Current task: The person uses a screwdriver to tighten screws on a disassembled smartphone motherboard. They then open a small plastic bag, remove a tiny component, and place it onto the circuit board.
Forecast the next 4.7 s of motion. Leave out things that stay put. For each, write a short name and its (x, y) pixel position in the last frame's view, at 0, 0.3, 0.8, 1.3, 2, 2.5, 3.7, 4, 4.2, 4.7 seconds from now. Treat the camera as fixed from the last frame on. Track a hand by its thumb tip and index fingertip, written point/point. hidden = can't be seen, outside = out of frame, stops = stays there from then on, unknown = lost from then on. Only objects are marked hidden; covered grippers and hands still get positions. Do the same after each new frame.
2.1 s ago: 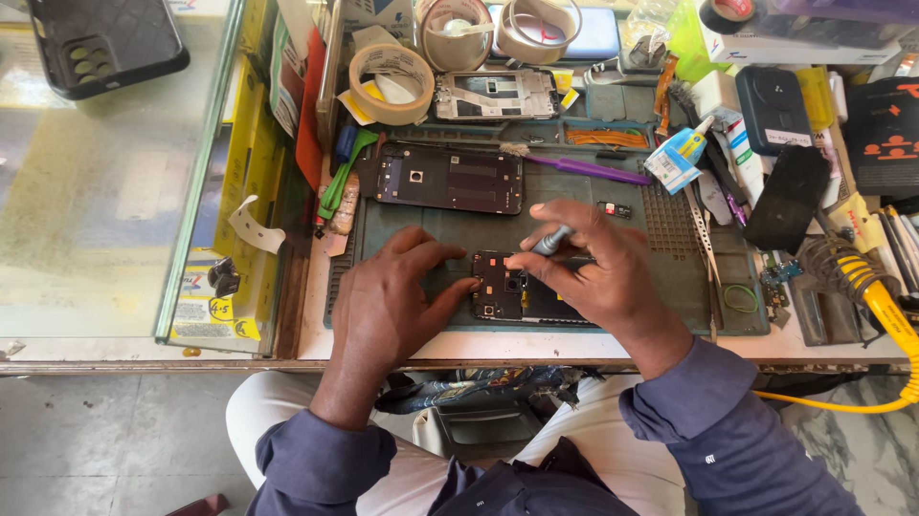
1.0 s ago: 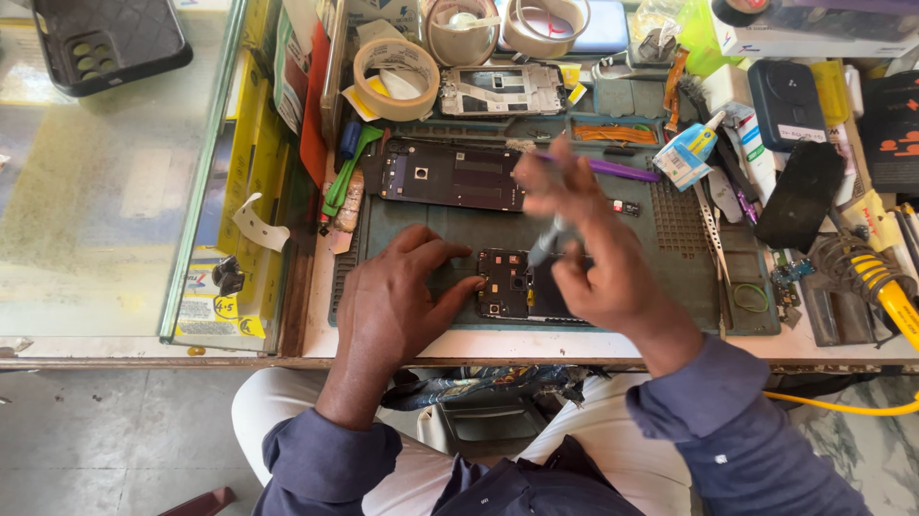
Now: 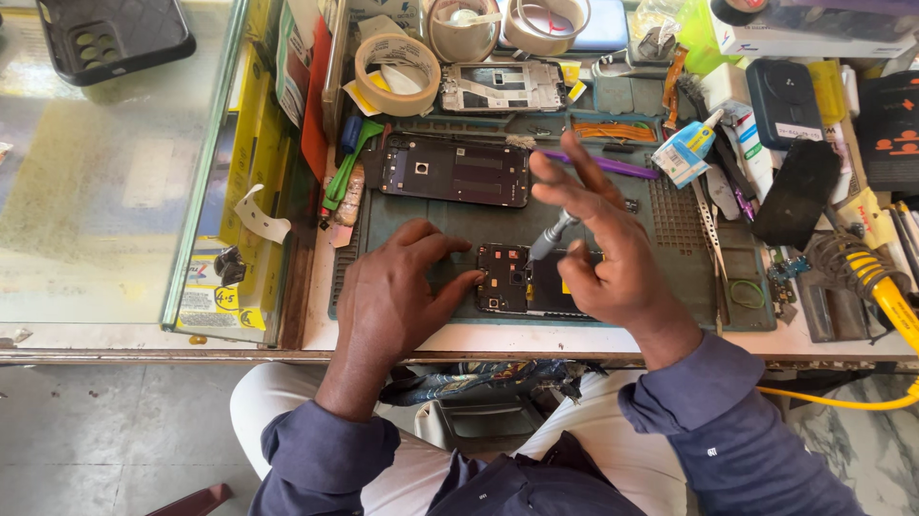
silver precision screwdriver: (550, 236) (547, 240) (547, 240) (554, 238) (574, 209) (573, 131) (562, 208) (559, 217) (575, 210) (558, 229)
right hand: (576, 248)/(535, 189) (544, 253)/(530, 204) (546, 262)/(538, 196) (543, 263)/(547, 183) (567, 227)/(586, 140) (552, 137)/(559, 123) (539, 231)/(552, 165) (535, 237)/(548, 180) (544, 230)/(567, 167) (530, 249)/(538, 195)

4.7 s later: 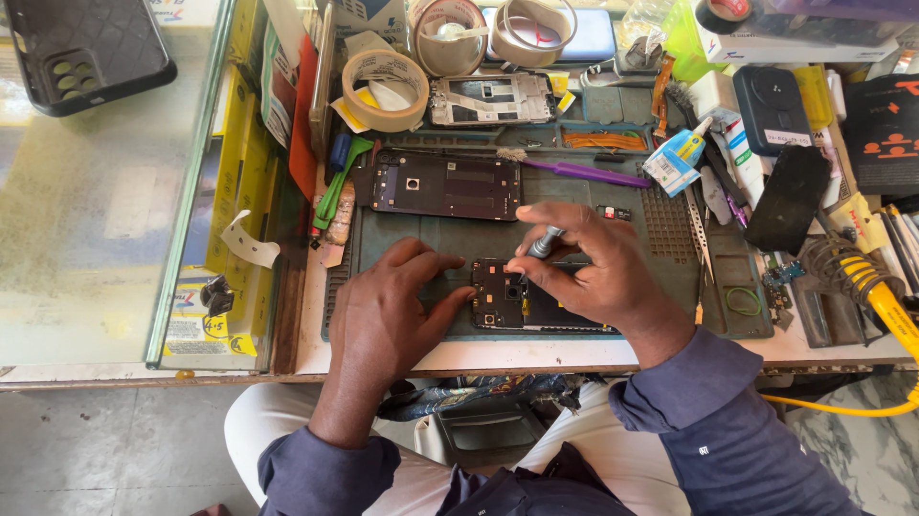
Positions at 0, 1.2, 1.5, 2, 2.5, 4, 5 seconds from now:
silver precision screwdriver: (544, 245) (534, 276) (534, 276) (587, 232) (616, 208) (590, 222) (514, 259)
left hand: (466, 293)/(454, 262) (466, 293)/(454, 262) (465, 292)/(453, 262) (501, 325)/(468, 246) (506, 334)/(479, 254) (494, 356)/(475, 264) (487, 363)/(474, 262)
right hand: (518, 265)/(523, 211) (512, 300)/(520, 259) (524, 298)/(503, 252) (577, 243)/(587, 180) (594, 223)/(621, 158) (581, 225)/(616, 168) (494, 279)/(500, 224)

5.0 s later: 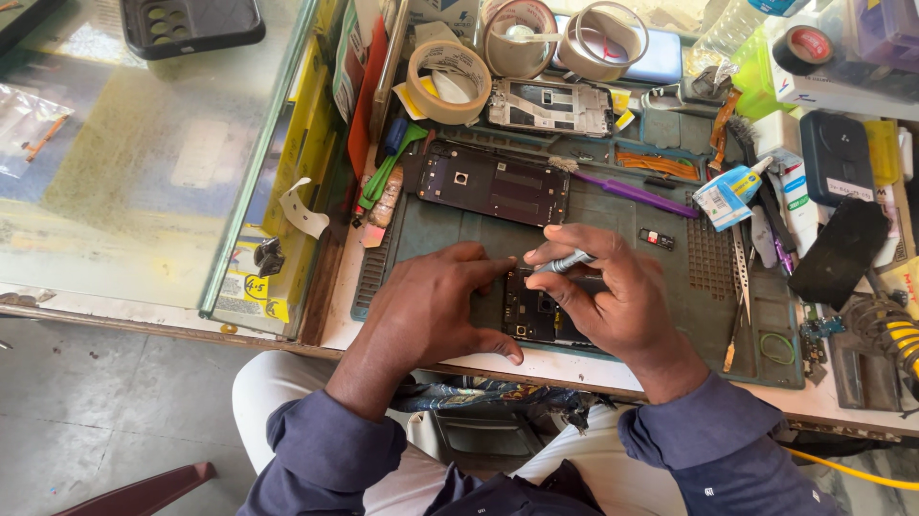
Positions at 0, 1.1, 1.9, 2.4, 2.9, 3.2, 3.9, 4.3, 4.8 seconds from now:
silver precision screwdriver: (560, 264) (535, 271) (543, 263) (545, 262) (548, 259) (550, 258) (550, 262) (552, 258) (558, 268)
left hand: (514, 362)/(514, 261) (488, 284)/(492, 257) (491, 289)/(502, 254) (495, 289)/(502, 251) stops
right hand: (535, 281)/(553, 226) (522, 290)/(523, 231) (565, 264)/(526, 221) (570, 263)/(530, 225) (578, 268)/(532, 223) (557, 278)/(540, 228) (571, 269)/(536, 225) (547, 276)/(552, 205) (567, 276)/(556, 213)

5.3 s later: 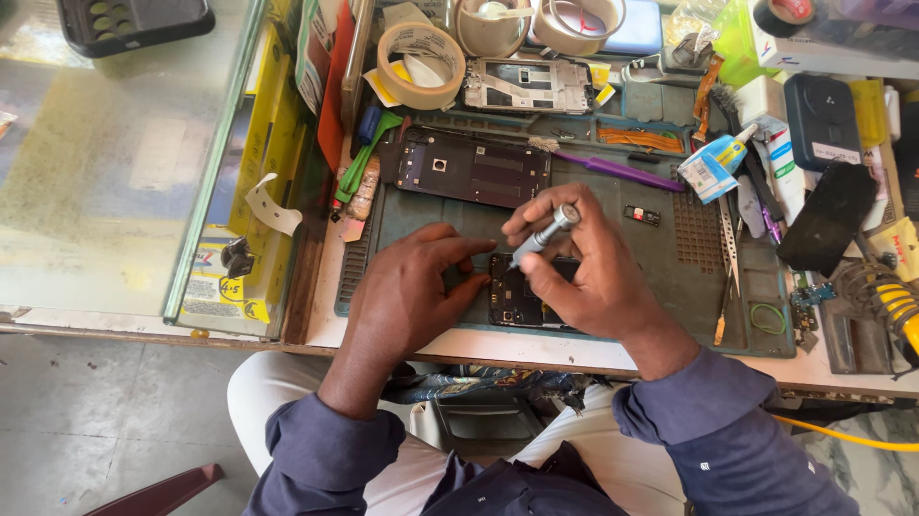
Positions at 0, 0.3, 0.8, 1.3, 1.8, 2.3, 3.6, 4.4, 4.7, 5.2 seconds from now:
silver precision screwdriver: (540, 238) (552, 229) (610, 157) (595, 135) (544, 265) (531, 278) (525, 267) stops
right hand: (528, 259)/(534, 218) (527, 252)/(540, 195) (592, 157)/(598, 146) (585, 128)/(585, 124) (521, 288)/(544, 220) (507, 300)/(531, 242) (529, 283)/(511, 233) (513, 280)/(510, 227) (510, 277)/(506, 226) (557, 279)/(511, 223)

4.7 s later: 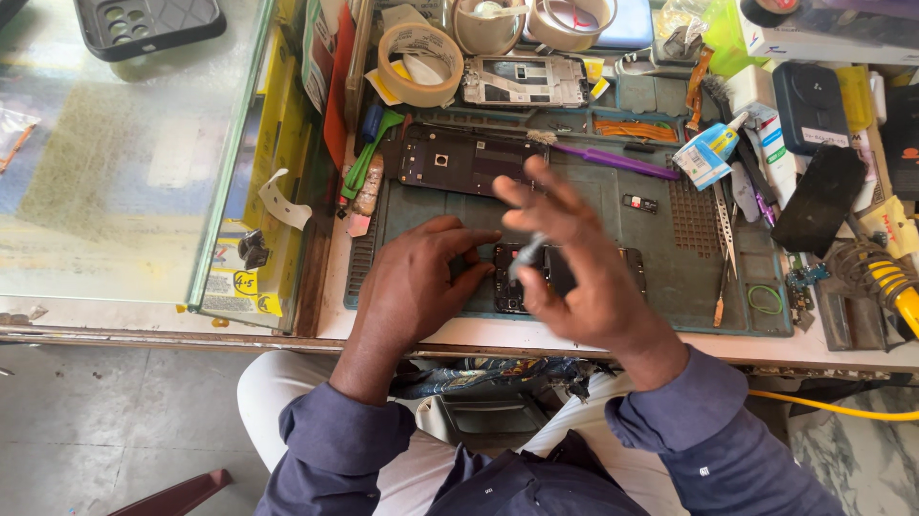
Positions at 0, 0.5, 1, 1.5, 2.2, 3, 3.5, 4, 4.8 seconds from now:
silver precision screwdriver: (527, 255) (530, 255) (528, 260) (529, 256) (537, 256) (549, 236) (622, 207) (609, 235) (573, 241)
left hand: (485, 272)/(493, 235) (487, 272)/(498, 239) (485, 274)/(496, 242) (485, 274)/(496, 242) (483, 272)/(494, 242) (497, 282)/(496, 264) (491, 178)/(481, 173) (485, 170)/(483, 154) (513, 323)/(492, 237)
right hand: (512, 263)/(508, 212) (559, 264)/(512, 209) (557, 266)/(509, 216) (556, 263)/(510, 213) (518, 279)/(522, 207) (542, 257)/(564, 178) (607, 227)/(612, 162) (603, 248)/(586, 200) (549, 240)/(556, 240)

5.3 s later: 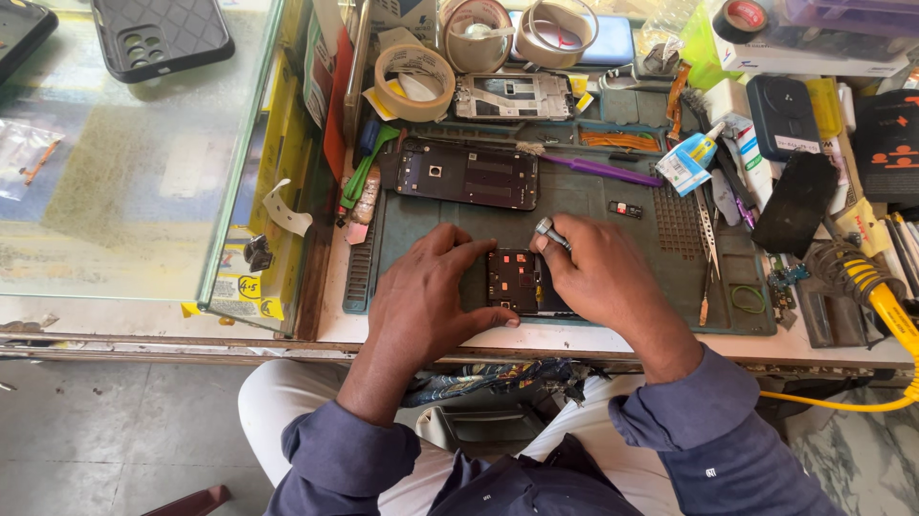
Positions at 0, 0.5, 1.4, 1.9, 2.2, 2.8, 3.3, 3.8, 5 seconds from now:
silver precision screwdriver: (554, 235) (548, 227) (550, 224) (562, 232) (567, 233) (575, 245) (562, 240) (567, 235) (550, 227)
left hand: (514, 326)/(488, 242) (513, 323)/(487, 241) (512, 323)/(492, 244) (511, 309)/(493, 243) (512, 296)/(493, 238) (505, 294)/(500, 232) (501, 299)/(495, 234) stops
right hand: (536, 239)/(555, 244) (536, 232)/(552, 240) (537, 230)/(541, 238) (542, 237)/(544, 237) (544, 238)/(542, 233) (547, 265)/(541, 238) (542, 254)/(540, 242) (540, 238)/(552, 239) (533, 236)/(545, 247)

